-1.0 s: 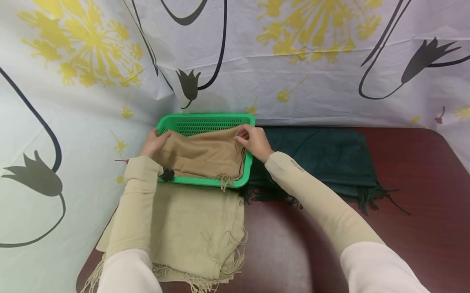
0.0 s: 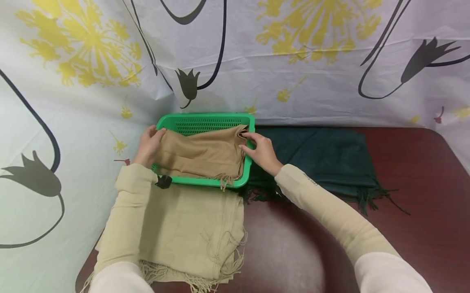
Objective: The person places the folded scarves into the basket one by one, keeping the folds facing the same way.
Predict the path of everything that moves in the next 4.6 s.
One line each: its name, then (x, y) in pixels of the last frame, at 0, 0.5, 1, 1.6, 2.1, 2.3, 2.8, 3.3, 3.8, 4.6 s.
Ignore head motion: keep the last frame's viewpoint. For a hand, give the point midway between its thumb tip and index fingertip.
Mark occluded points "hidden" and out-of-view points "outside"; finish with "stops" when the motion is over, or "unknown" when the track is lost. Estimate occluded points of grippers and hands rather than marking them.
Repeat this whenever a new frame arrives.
left hand: (162, 126) (164, 134) (170, 143) (178, 156) (172, 164) (169, 166) (164, 177) (161, 187) (162, 190) (152, 190)
right hand: (245, 140) (251, 146) (254, 152) (255, 162) (260, 167) (261, 169) (260, 175) (260, 180) (257, 189) (252, 202)

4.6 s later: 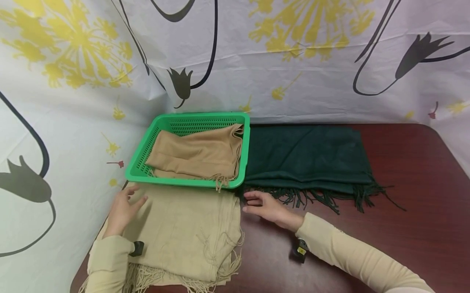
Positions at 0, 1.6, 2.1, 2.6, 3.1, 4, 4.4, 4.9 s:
left hand: (146, 192) (130, 204) (129, 206) (128, 209) (128, 209) (128, 209) (130, 209) (134, 211)
right hand: (248, 202) (240, 218) (236, 220) (234, 219) (231, 224) (229, 229) (230, 228) (240, 228)

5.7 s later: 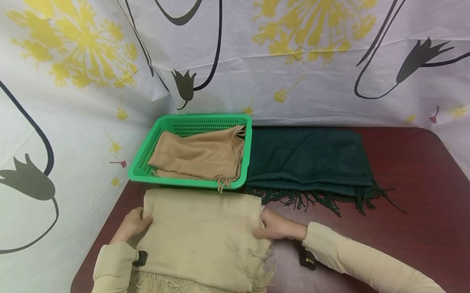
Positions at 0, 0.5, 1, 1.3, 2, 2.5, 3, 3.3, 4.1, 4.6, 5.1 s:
cream fringed scarf: (201, 239) (208, 239) (212, 240) (213, 240) (212, 240) stops
left hand: (151, 213) (158, 214) (162, 215) (163, 222) (165, 219) (168, 218) (164, 216) (161, 215) (157, 212) stops
right hand: (259, 234) (267, 236) (275, 237) (278, 237) (274, 235) (272, 228) (270, 228) (270, 226) (272, 222) (273, 220) (275, 216)

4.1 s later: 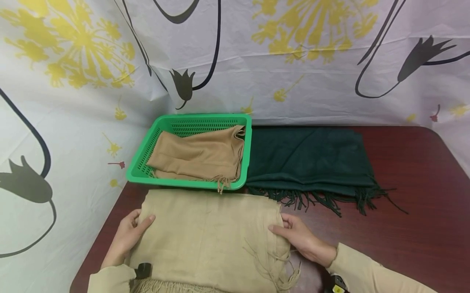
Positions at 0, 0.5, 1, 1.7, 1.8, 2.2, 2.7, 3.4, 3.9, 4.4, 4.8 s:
cream fringed scarf: (210, 240) (210, 239) (210, 239) (211, 239) (210, 239) (211, 239) (212, 239) (209, 236) (208, 226) (203, 218) (201, 208)
left hand: (157, 214) (157, 214) (156, 216) (153, 219) (152, 219) (148, 222) (147, 226) (135, 231) (136, 222) (128, 216) (126, 204)
right hand: (273, 222) (273, 221) (276, 217) (277, 218) (278, 218) (279, 216) (282, 219) (285, 216) (284, 207) (282, 198) (278, 188)

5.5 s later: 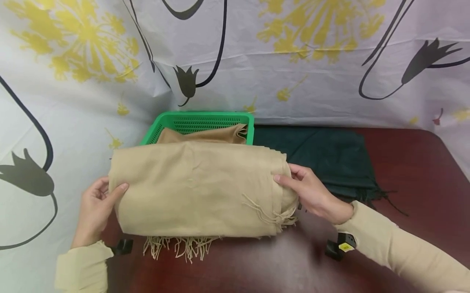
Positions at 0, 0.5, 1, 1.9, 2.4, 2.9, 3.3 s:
cream fringed scarf: (200, 190) (197, 180) (194, 173) (192, 161) (192, 160) (191, 156) hidden
left hand: (129, 183) (128, 172) (126, 165) (127, 148) (128, 142) (129, 136) unknown
right hand: (277, 174) (273, 165) (268, 156) (264, 141) (262, 137) (259, 133) unknown

